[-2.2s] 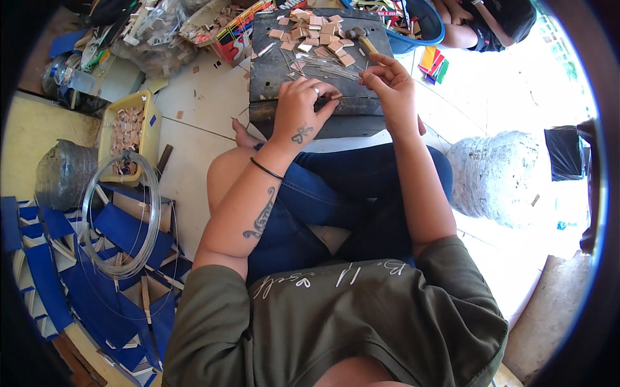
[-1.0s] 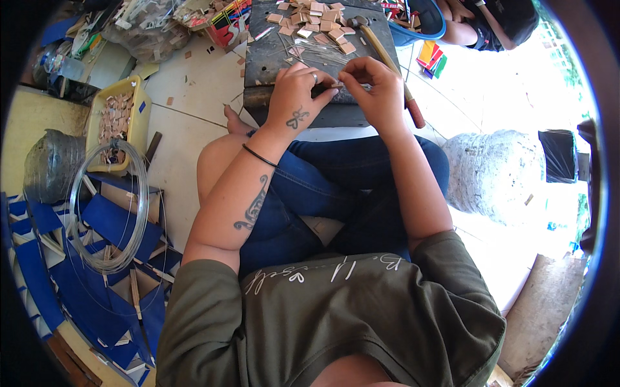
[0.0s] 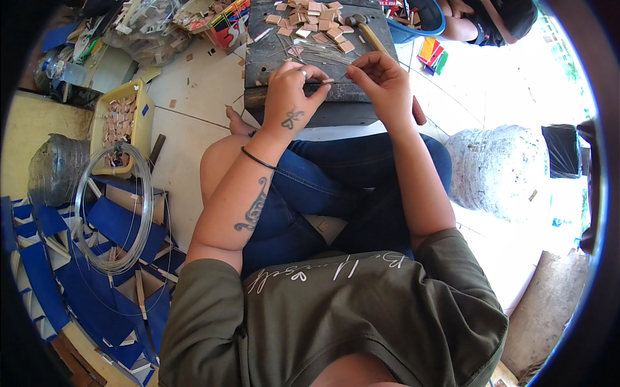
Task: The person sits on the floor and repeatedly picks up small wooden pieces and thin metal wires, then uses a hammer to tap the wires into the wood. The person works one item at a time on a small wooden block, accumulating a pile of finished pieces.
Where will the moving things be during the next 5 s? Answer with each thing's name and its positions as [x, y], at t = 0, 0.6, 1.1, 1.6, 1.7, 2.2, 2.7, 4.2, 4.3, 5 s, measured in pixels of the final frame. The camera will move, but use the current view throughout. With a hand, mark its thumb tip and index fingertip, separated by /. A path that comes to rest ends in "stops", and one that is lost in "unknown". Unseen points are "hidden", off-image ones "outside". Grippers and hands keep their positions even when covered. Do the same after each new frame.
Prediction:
hammer with wooden handle: [378, 46] [378, 46] [378, 46] [388, 62] [391, 62] [393, 101] [390, 107] [402, 97] [386, 110] [389, 44]
left hand: [327, 86]/[324, 80] [332, 89]/[327, 82] [336, 86]/[331, 81] [338, 82]/[333, 81] [338, 81]/[333, 81] [338, 80]/[334, 82] [338, 81]/[333, 82] [340, 80]/[334, 82] [339, 80]/[333, 82] [115, 110]/[112, 109]
right hand: [348, 69]/[354, 66] [338, 75]/[344, 71] [337, 74]/[340, 68] [397, 88]/[404, 68] [402, 88]/[405, 66] [426, 153]/[423, 116] [425, 156]/[422, 121] [426, 152]/[422, 117] [425, 153]/[420, 119] [376, 77]/[380, 58]

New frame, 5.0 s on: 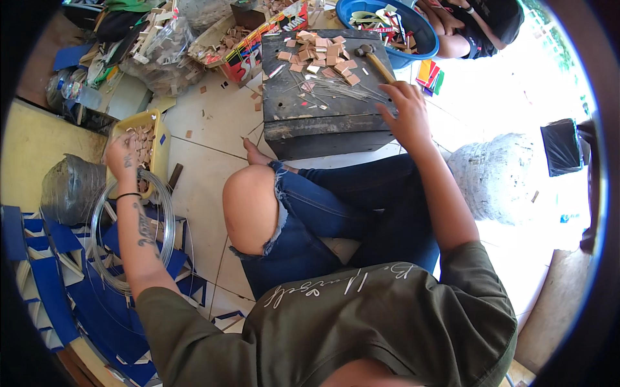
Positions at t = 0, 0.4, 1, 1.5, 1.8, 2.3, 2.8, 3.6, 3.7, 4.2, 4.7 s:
hammer with wooden handle: [387, 74] [387, 74] [387, 74] [387, 74] [387, 74] [387, 74] [387, 74] [395, 107] [395, 120] [396, 133] [400, 126]
small square wooden piece: hidden hidden [336, 61] [347, 110] [345, 113] [346, 113] [346, 110] [349, 104] stops
short thin metal wire: hidden hidden [357, 89] [358, 95] [352, 106] [350, 107] [346, 105] hidden hidden hidden hidden
left hand: [134, 137]/[130, 136] [215, 78]/[208, 65] [344, 73]/[335, 62] [345, 115]/[342, 106] [344, 118]/[341, 111] [346, 118]/[342, 110] [347, 113]/[343, 108] [350, 105]/[345, 108] stops
right hand: [380, 105]/[382, 87] [352, 91]/[355, 89] [362, 87]/[362, 77] [362, 92]/[363, 91] [356, 100]/[359, 97] [353, 103]/[357, 98] [348, 102]/[350, 96] [416, 137]/[409, 114] [419, 151]/[414, 121] [421, 167]/[417, 134] [422, 164]/[419, 131]

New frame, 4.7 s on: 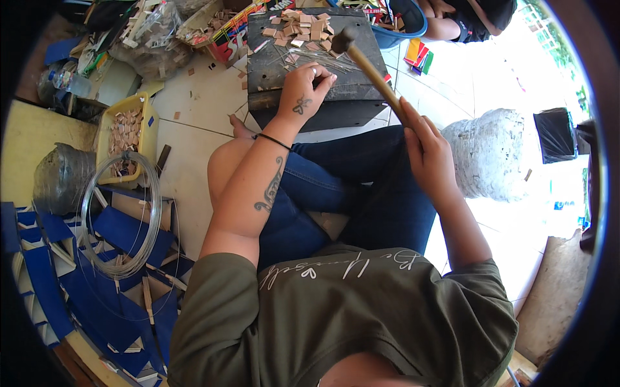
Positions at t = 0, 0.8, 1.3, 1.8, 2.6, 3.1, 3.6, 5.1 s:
hammer with wooden handle: [381, 84] [379, 59] [377, 60] [377, 60] [377, 60] [377, 60] [377, 60] [382, 62]
small square wooden piece: [333, 76] [255, 60] hidden hidden hidden hidden hidden hidden
small square wooden piece: hidden hidden hidden [332, 34] [329, 88] [329, 86] [329, 86] [333, 80]
short thin metal wire: hidden hidden hidden [353, 54] [336, 78] [333, 81] [335, 79] hidden
left hand: [335, 78]/[328, 81] [250, 62]/[247, 63] [132, 91]/[125, 85] [336, 56]/[334, 44] [330, 93]/[323, 88] [329, 91]/[321, 85] [329, 90]/[322, 85] [333, 80]/[328, 81]
right hand: [408, 130]/[403, 96] [392, 83]/[391, 66] [333, 65]/[336, 62] [359, 52]/[358, 50] [338, 72]/[342, 70] [334, 75]/[338, 71] [335, 71]/[340, 69] [393, 85]/[390, 66]

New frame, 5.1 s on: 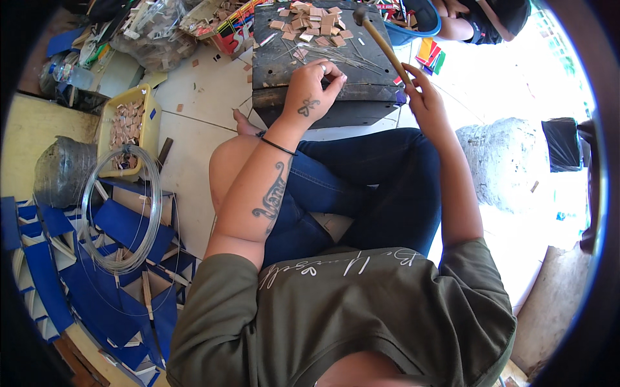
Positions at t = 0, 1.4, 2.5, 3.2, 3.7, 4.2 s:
hammer with wooden handle: [395, 62] [382, 102] [391, 96] [390, 63] [395, 73] [395, 73]
small square wooden piece: [343, 77] [337, 77] [342, 77] [268, 59] hidden hidden
short thin metal wire: hidden hidden hidden hidden [336, 63] [368, 48]
left hand: [343, 78]/[338, 79] [342, 76]/[336, 78] [343, 79]/[337, 82] [263, 61]/[258, 63] [133, 99]/[126, 93] [337, 45]/[331, 37]
right hand: [406, 87]/[403, 67] [416, 138]/[410, 106] [424, 136]/[418, 105] [401, 87]/[402, 70] [342, 63]/[348, 58] [369, 50]/[370, 49]

